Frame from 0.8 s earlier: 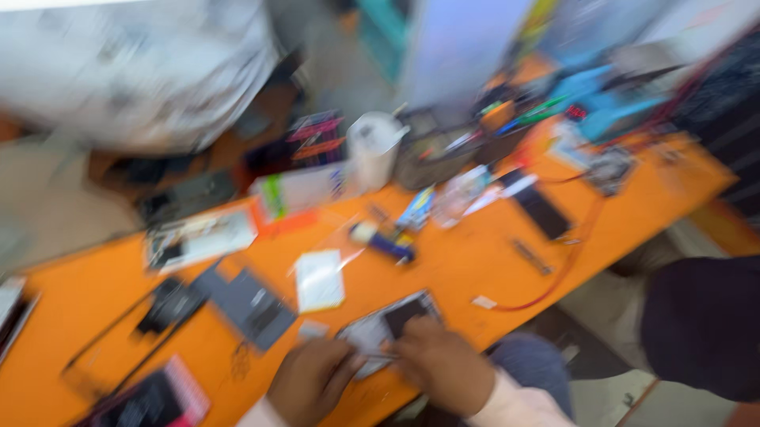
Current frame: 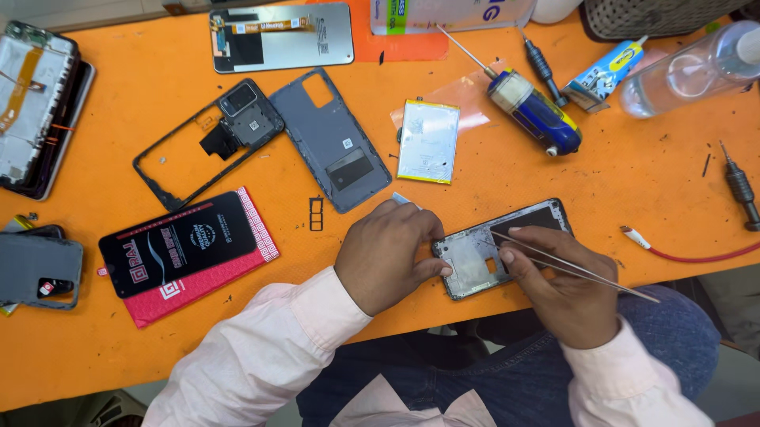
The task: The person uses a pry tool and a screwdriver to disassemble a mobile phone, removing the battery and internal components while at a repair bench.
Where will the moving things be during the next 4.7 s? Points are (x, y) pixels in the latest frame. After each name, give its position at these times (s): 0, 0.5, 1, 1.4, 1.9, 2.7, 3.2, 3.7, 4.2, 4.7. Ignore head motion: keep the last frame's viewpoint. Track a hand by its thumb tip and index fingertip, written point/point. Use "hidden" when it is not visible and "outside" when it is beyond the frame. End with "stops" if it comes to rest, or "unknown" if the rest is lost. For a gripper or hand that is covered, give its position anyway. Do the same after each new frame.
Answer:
long metal tweezers: (575, 266) (521, 283) (531, 265) (551, 204) (568, 224) (516, 164) (527, 139) stops
smartphone with lit call screen: hidden hidden hidden hidden hidden hidden hidden hidden outside (501, 287)
silver and black phone chassis: (503, 248) (500, 245) (502, 244) (499, 241) (495, 243) (477, 240) (499, 208) (499, 208) (499, 208) hidden
left hand: (445, 272)/(432, 243) (447, 264)/(432, 236) (446, 260)/(430, 235) (446, 259)/(429, 235) (445, 261)/(427, 237) (434, 228)/(432, 204) (430, 183)/(422, 165) (430, 172)/(419, 158) (402, 183)/(465, 223) (445, 239)/(506, 309)
right hand: (502, 256)/(512, 236) (474, 256)/(484, 240) (473, 249)/(481, 238) (475, 213)/(481, 215) (488, 212)/(495, 215) (550, 207)/(563, 197) outside unknown

